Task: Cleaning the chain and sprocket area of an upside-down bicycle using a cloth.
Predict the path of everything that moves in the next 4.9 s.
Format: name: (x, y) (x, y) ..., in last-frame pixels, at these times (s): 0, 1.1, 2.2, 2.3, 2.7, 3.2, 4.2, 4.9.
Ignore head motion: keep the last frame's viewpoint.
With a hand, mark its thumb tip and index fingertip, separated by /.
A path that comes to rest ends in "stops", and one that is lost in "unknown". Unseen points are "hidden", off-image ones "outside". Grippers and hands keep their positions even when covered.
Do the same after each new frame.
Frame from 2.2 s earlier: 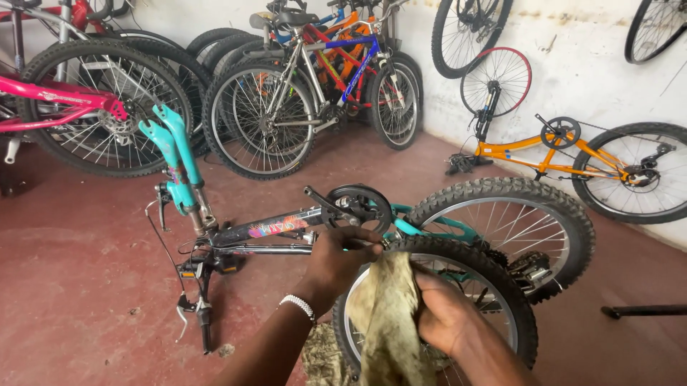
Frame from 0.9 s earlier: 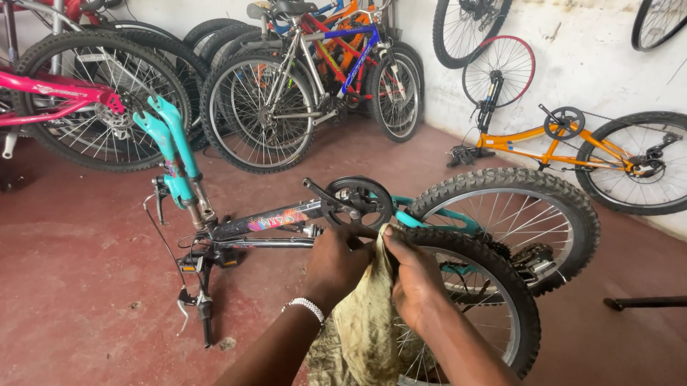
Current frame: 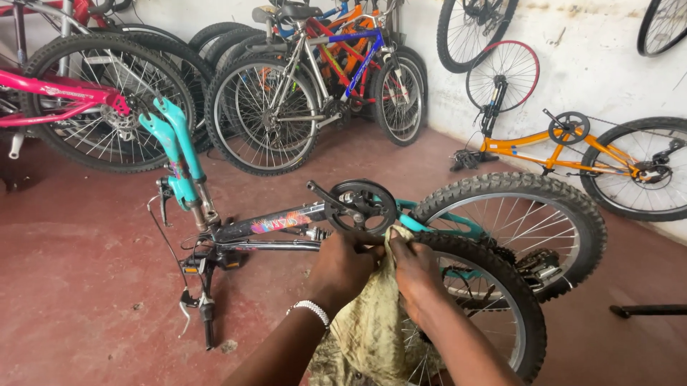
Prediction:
stained yellowish cloth: (371, 316) (361, 333) (356, 319) (355, 318) (356, 319) (367, 321) (369, 309) (399, 316)
dark metal axle rod: (376, 244) (376, 255) (373, 236) (373, 236) (372, 237) (372, 239) (378, 225) (376, 240)
small metal cone nut: hidden hidden (382, 227) (383, 228) (382, 227) (384, 221) (387, 209) (389, 235)
left hand: (376, 253)/(389, 244) (380, 254)/(388, 245) (370, 240)/(381, 232) (364, 245)/(380, 233) (363, 244)/(376, 237) (368, 236)/(365, 244) (366, 231)/(373, 223) (369, 230)/(373, 221)
right hand: (394, 232)/(386, 258) (387, 244)/(383, 252) (387, 237)/(384, 236) (377, 244)/(375, 236) (374, 248)/(362, 248) (373, 237)/(379, 242) (383, 238)/(382, 231) (392, 241)/(399, 241)

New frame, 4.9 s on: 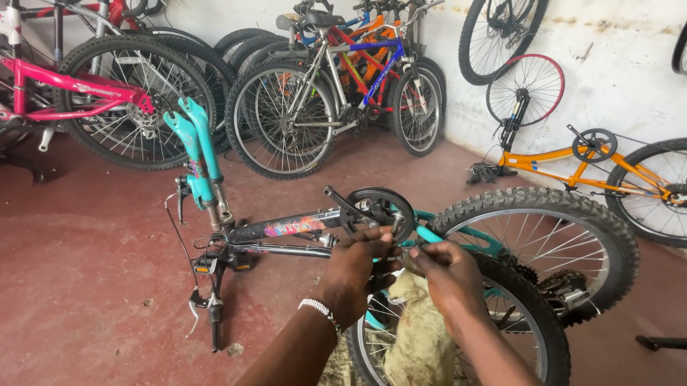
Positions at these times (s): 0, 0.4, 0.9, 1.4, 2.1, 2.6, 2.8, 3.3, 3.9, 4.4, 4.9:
stained yellowish cloth: (416, 332) (411, 336) (405, 336) (400, 341) (407, 348) (412, 354) (403, 352) (412, 358) (403, 347) (403, 347) (396, 353)
dark metal axle rod: (395, 250) (395, 253) (390, 258) (395, 270) (388, 271) (387, 270) (387, 274) (386, 276) (386, 270) (387, 270) (389, 265)
left hand: (388, 239)/(393, 231) (411, 257)/(395, 256) (404, 256)/(402, 268) (408, 259)/(404, 262) (402, 258)/(396, 264) (388, 256)/(391, 265) (398, 259)/(393, 268) (394, 258)/(395, 266) (390, 256)/(393, 263) stops
right hand: (412, 252)/(418, 253) (407, 239)/(407, 247) (400, 248)/(405, 243) (406, 241)/(410, 242) (397, 246)/(400, 270) (412, 255)/(395, 245) (401, 243)/(400, 250) (400, 250)/(399, 255) (406, 253)/(397, 243) (398, 254)/(385, 236) (397, 252)/(388, 238)

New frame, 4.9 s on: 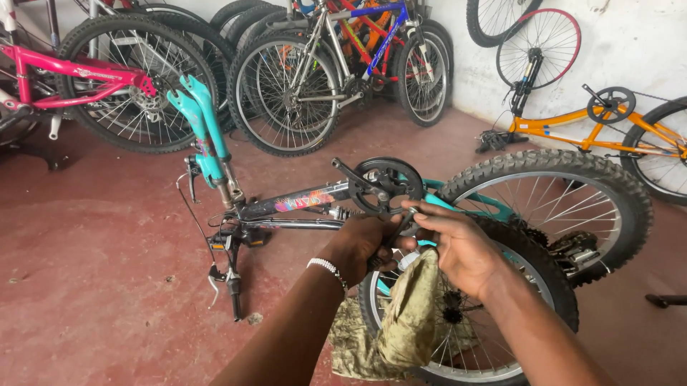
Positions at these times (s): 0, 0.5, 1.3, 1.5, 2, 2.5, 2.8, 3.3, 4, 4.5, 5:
dark metal axle rod: (400, 228) (397, 230) (397, 229) (398, 228) (400, 229) (395, 236) (393, 245) (390, 244) (392, 254) (386, 251) (384, 242)
small metal cone nut: (413, 211) (410, 212) (408, 215) (412, 210) (416, 210) (411, 223) (411, 224) (411, 227) (411, 231) (418, 216) (424, 210)
left hand: (401, 220)/(403, 223) (398, 218)/(399, 225) (399, 216)/(408, 224) (401, 212)/(407, 220) (400, 218)/(407, 221) (401, 225)/(400, 228) (402, 232)/(405, 241) (400, 233)/(400, 239) (400, 239)/(401, 255) (390, 227)/(403, 242) (363, 222)/(379, 222)
right hand: (408, 214)/(399, 202) (412, 211)/(401, 196) (413, 206)/(410, 206) (418, 194)/(407, 198) (419, 204)/(408, 191) (412, 205)/(414, 211) (409, 227)/(411, 229) (406, 214)/(411, 233) (415, 231)/(406, 214) (425, 220)/(414, 205) (401, 212)/(414, 223)

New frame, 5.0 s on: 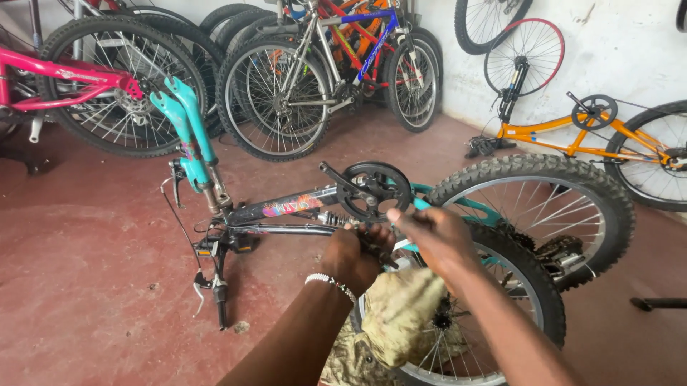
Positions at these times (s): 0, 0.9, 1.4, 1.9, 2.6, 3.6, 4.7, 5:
stained yellowish cloth: (400, 311) (401, 291) (434, 299) (399, 258) (355, 280) (385, 277) (399, 315) (393, 296)
dark metal axle rod: (372, 249) (365, 247) (398, 231) (402, 230) (409, 231) (412, 251) (390, 229) (402, 247)
small metal cone nut: (411, 216) (420, 205) hidden hidden hidden hidden hidden hidden
left hand: (352, 228)/(367, 228) (358, 230)/(369, 240) (391, 231)/(409, 244) (395, 252)/(404, 248) (409, 236)/(413, 233) (379, 241)/(377, 250) (387, 210)/(380, 223) (384, 214)/(386, 217)
right hand: (388, 218)/(401, 229) (427, 199)/(419, 207) (452, 215)/(454, 210) (394, 237)/(409, 223) (412, 223)/(425, 229) (413, 217)/(412, 222) (388, 235)/(391, 240) (396, 233)/(393, 235)

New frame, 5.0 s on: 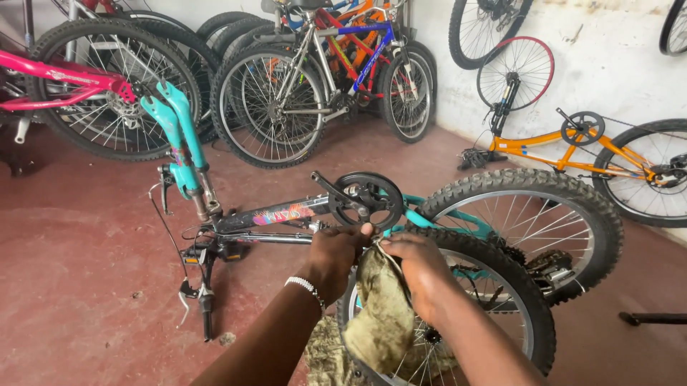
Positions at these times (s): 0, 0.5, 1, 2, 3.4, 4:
stained yellowish cloth: (380, 311) (385, 319) (376, 317) (388, 343) (360, 359) (389, 348)
dark metal axle rod: (391, 261) (403, 260) (353, 245) (360, 285) hidden hidden
left hand: (374, 226)/(375, 230) (381, 220)/(389, 222) (334, 212)/(336, 221) (338, 258)/(340, 266) (345, 296)/(350, 285) (342, 288)/(352, 279)
right hand: (385, 246)/(381, 248) (405, 242)/(399, 249) (366, 256)/(373, 256) (394, 275)/(400, 273) (374, 320)/(371, 339) (378, 290)/(381, 275)

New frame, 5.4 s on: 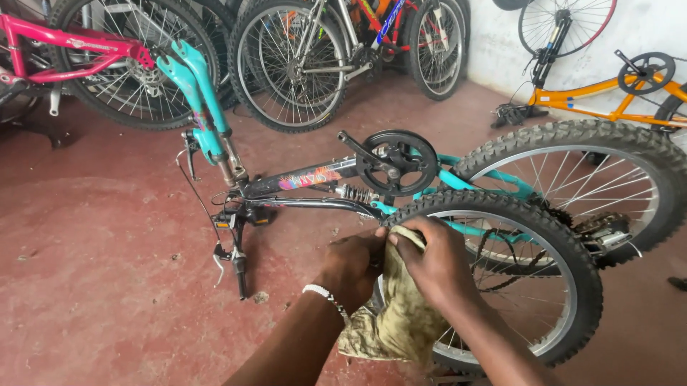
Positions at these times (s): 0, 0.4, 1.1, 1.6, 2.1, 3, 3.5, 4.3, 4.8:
stained yellowish cloth: (406, 300) (394, 296) (388, 299) (391, 300) (397, 296) (389, 299) (375, 308) (403, 304) (410, 286)
small metal cone nut: (388, 235) (394, 233) (392, 232) (394, 233) (388, 231) (399, 236) (397, 223) (404, 231) (395, 240)
left hand: (393, 228)/(388, 233) (395, 228)/(393, 228) (384, 230)/(388, 224) (397, 228)/(393, 228) (391, 223)/(389, 226) (399, 226)/(397, 229) (400, 217)/(389, 229) (404, 229)/(404, 234) (395, 237)/(397, 238)
right hand: (394, 240)/(398, 236) (399, 239)/(398, 240) (402, 226)/(403, 231) (394, 236)/(397, 234) (392, 242)/(394, 226) (406, 232)/(414, 233) (396, 231)/(398, 220) (401, 224)/(405, 232) (408, 241)/(407, 227)

